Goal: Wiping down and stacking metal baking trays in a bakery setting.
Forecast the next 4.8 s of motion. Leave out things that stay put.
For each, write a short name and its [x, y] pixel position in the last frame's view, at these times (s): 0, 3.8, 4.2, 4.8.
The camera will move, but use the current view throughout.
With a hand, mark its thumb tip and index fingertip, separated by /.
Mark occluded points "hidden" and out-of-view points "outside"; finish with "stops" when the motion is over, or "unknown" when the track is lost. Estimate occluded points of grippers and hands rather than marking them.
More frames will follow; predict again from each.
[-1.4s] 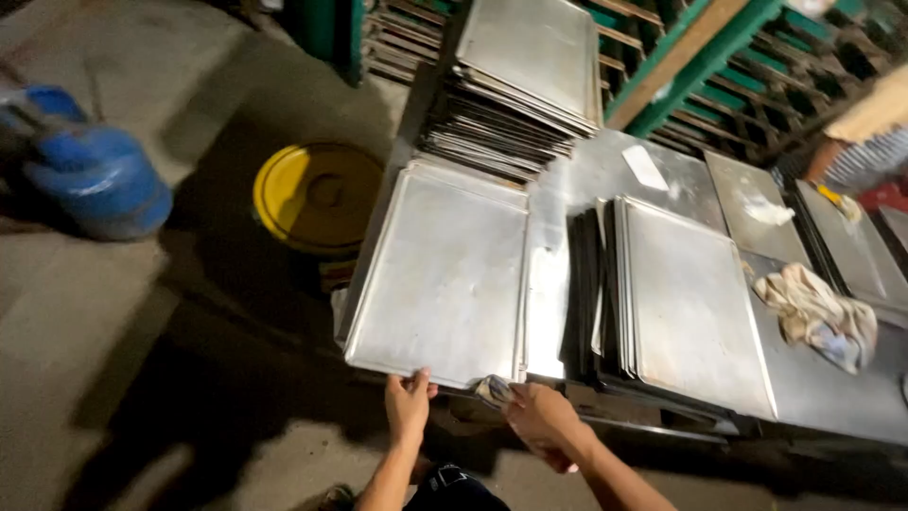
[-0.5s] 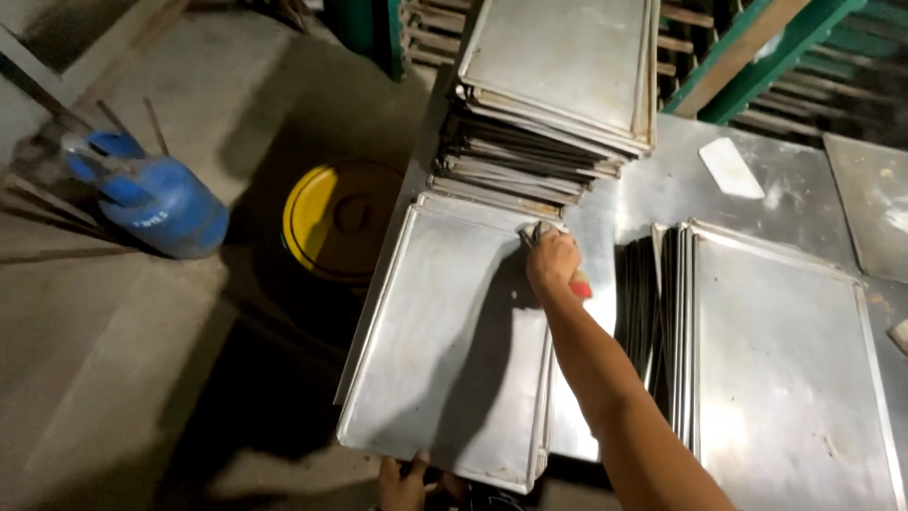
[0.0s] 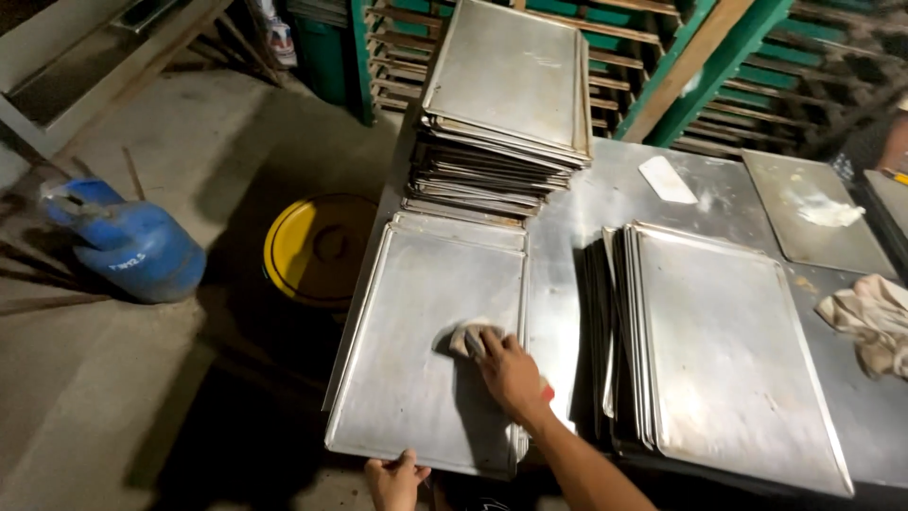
wiping rag with red patch: [482, 343] [413, 244] [383, 291] [495, 461]
metal baking tray: [433, 345] hidden [428, 375] [504, 322]
right hand: [482, 358]/[486, 328] [410, 251]/[409, 229] [378, 307]/[385, 279] outside/[506, 426]

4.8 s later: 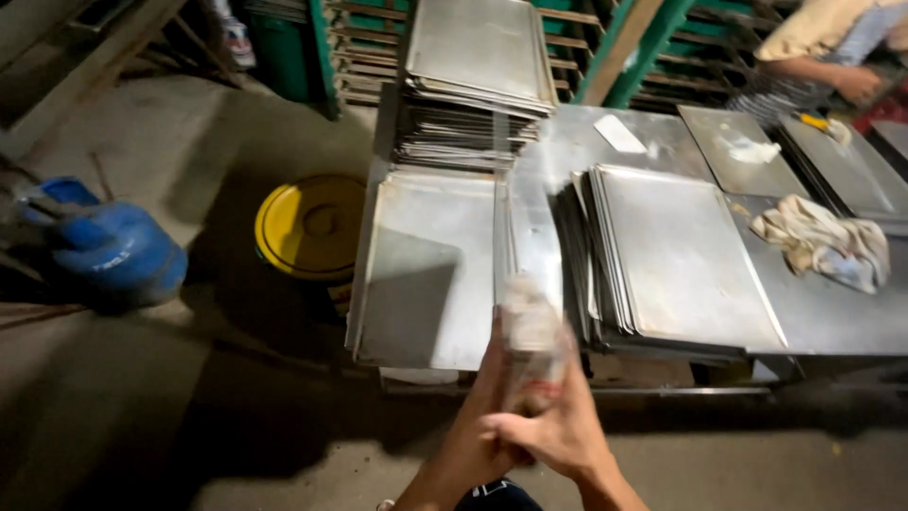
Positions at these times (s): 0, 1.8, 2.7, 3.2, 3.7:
wiping rag with red patch: [531, 341] hidden [469, 311] [454, 332] [479, 196]
metal baking tray: [508, 270] [688, 262] [706, 257] stops
metal baking tray: [428, 273] [428, 273] [444, 281] [445, 283] [450, 316]
left hand: [542, 410]/[520, 333] [679, 344]/[683, 319] [439, 369]/[443, 371] [442, 381]/[439, 371] [446, 407]/[437, 403]

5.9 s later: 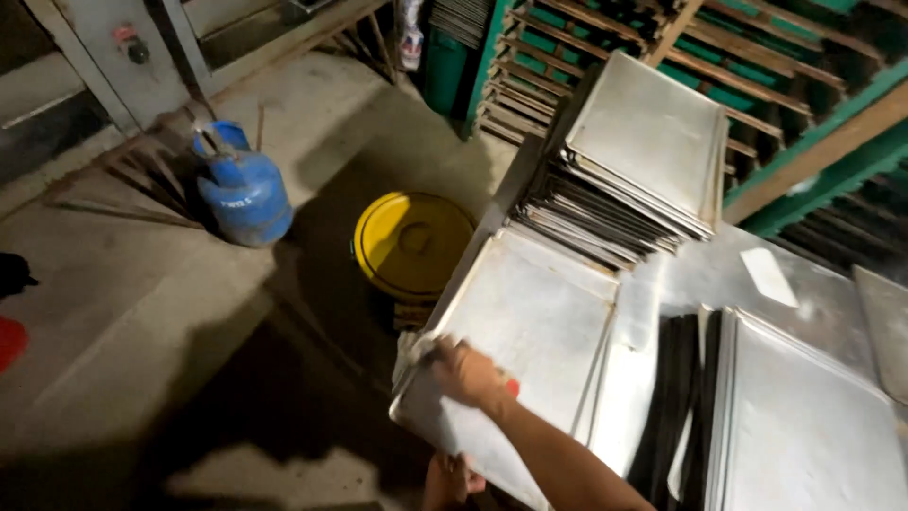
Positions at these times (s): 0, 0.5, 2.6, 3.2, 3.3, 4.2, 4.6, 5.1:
wiping rag with red patch: [433, 355] [549, 510] [589, 297] [389, 449] [416, 393] [433, 392] [556, 492] outside
metal baking tray: [514, 355] [499, 353] [474, 393] [484, 401] [481, 412] [467, 394] [563, 349] [652, 474]
left hand: [467, 454]/[463, 447] [447, 467]/[453, 452] [435, 480]/[432, 467] outside/[449, 491] outside/[444, 487] [397, 440]/[424, 433] [479, 483]/[552, 420] [577, 499]/[600, 486]
right hand: [440, 362]/[440, 342] outside/[568, 499] [575, 308]/[590, 282] [406, 472]/[383, 427] [424, 418]/[412, 378] [438, 420]/[452, 367] outside/[545, 456] outside

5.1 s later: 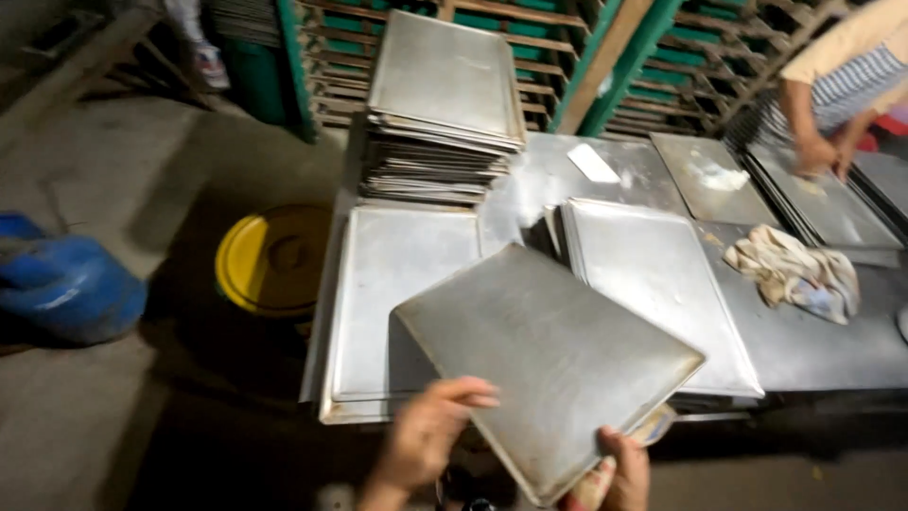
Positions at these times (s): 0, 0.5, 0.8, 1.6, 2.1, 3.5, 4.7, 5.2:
wiping rag with red patch: [596, 483] [668, 414] [674, 427] [463, 303] [393, 401] [421, 258] [365, 200] [356, 226]
metal baking tray: [546, 362] [682, 313] [683, 306] [635, 269] stops
metal baking tray: [397, 284] [397, 284] [397, 284] [397, 284] [408, 317] [405, 345] hidden [411, 335]
left hand: [457, 407]/[477, 387] [364, 457]/[371, 445] [378, 451]/[386, 442] [386, 421]/[393, 424] [391, 424]/[389, 421] [388, 434]/[373, 429] unknown
right hand: [611, 429]/[602, 407] [708, 389]/[702, 386] [695, 383]/[689, 395] [460, 324]/[469, 306] [394, 428]/[397, 388] [412, 275]/[416, 250] [361, 209]/[362, 188] [349, 237]/[353, 217]

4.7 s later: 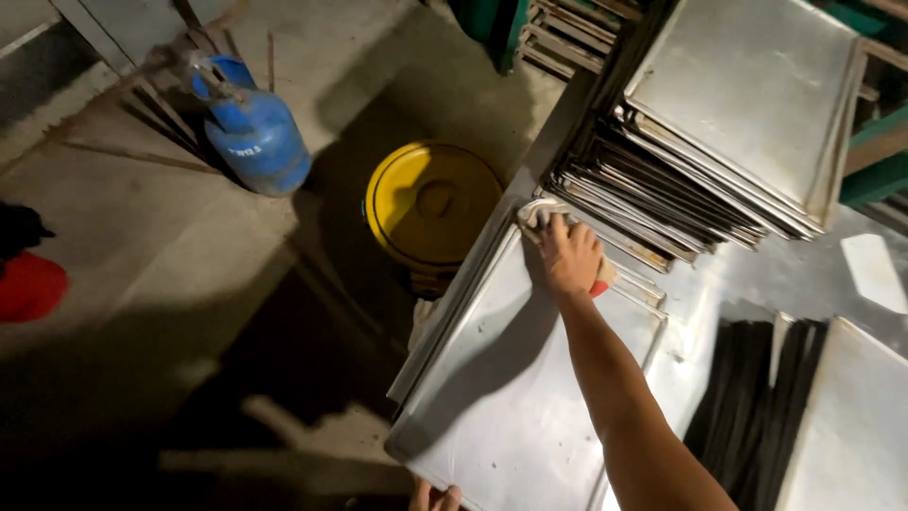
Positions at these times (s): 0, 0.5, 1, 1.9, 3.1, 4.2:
wiping rag with red patch: [553, 227] [527, 248] [407, 472] outside [499, 410] outside
metal baking tray: hidden [518, 378] [506, 381] [519, 396] [450, 400] [472, 417]
right hand: [543, 234]/[558, 212] [513, 257]/[529, 237] [398, 489]/[413, 454] outside [486, 438]/[499, 397] outside

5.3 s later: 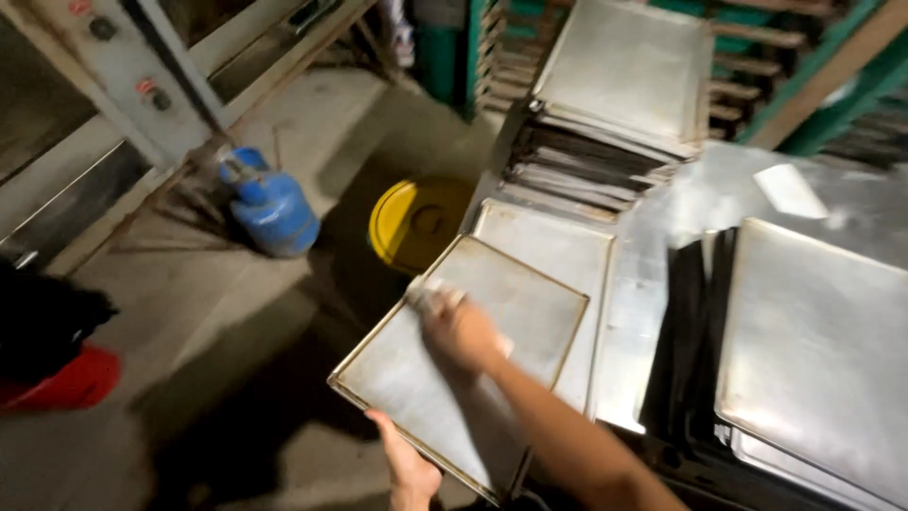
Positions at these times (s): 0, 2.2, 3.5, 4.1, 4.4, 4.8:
wiping rag with red patch: [440, 301] outside [507, 379] [562, 250] [582, 225] [546, 292]
metal baking tray: [461, 362] [808, 362] [891, 377] stops
metal baking tray: [553, 255] [553, 255] [522, 312] [531, 318] stops
left hand: [368, 417]/[407, 388] [881, 507]/[884, 475] [493, 406]/[486, 401] [498, 425]/[485, 418] [491, 425]/[473, 417] [496, 419]/[494, 412]
right hand: [431, 318]/[438, 295] outside [518, 412]/[510, 382] [569, 276]/[562, 258] [582, 244]/[576, 228] [539, 315]/[542, 289]

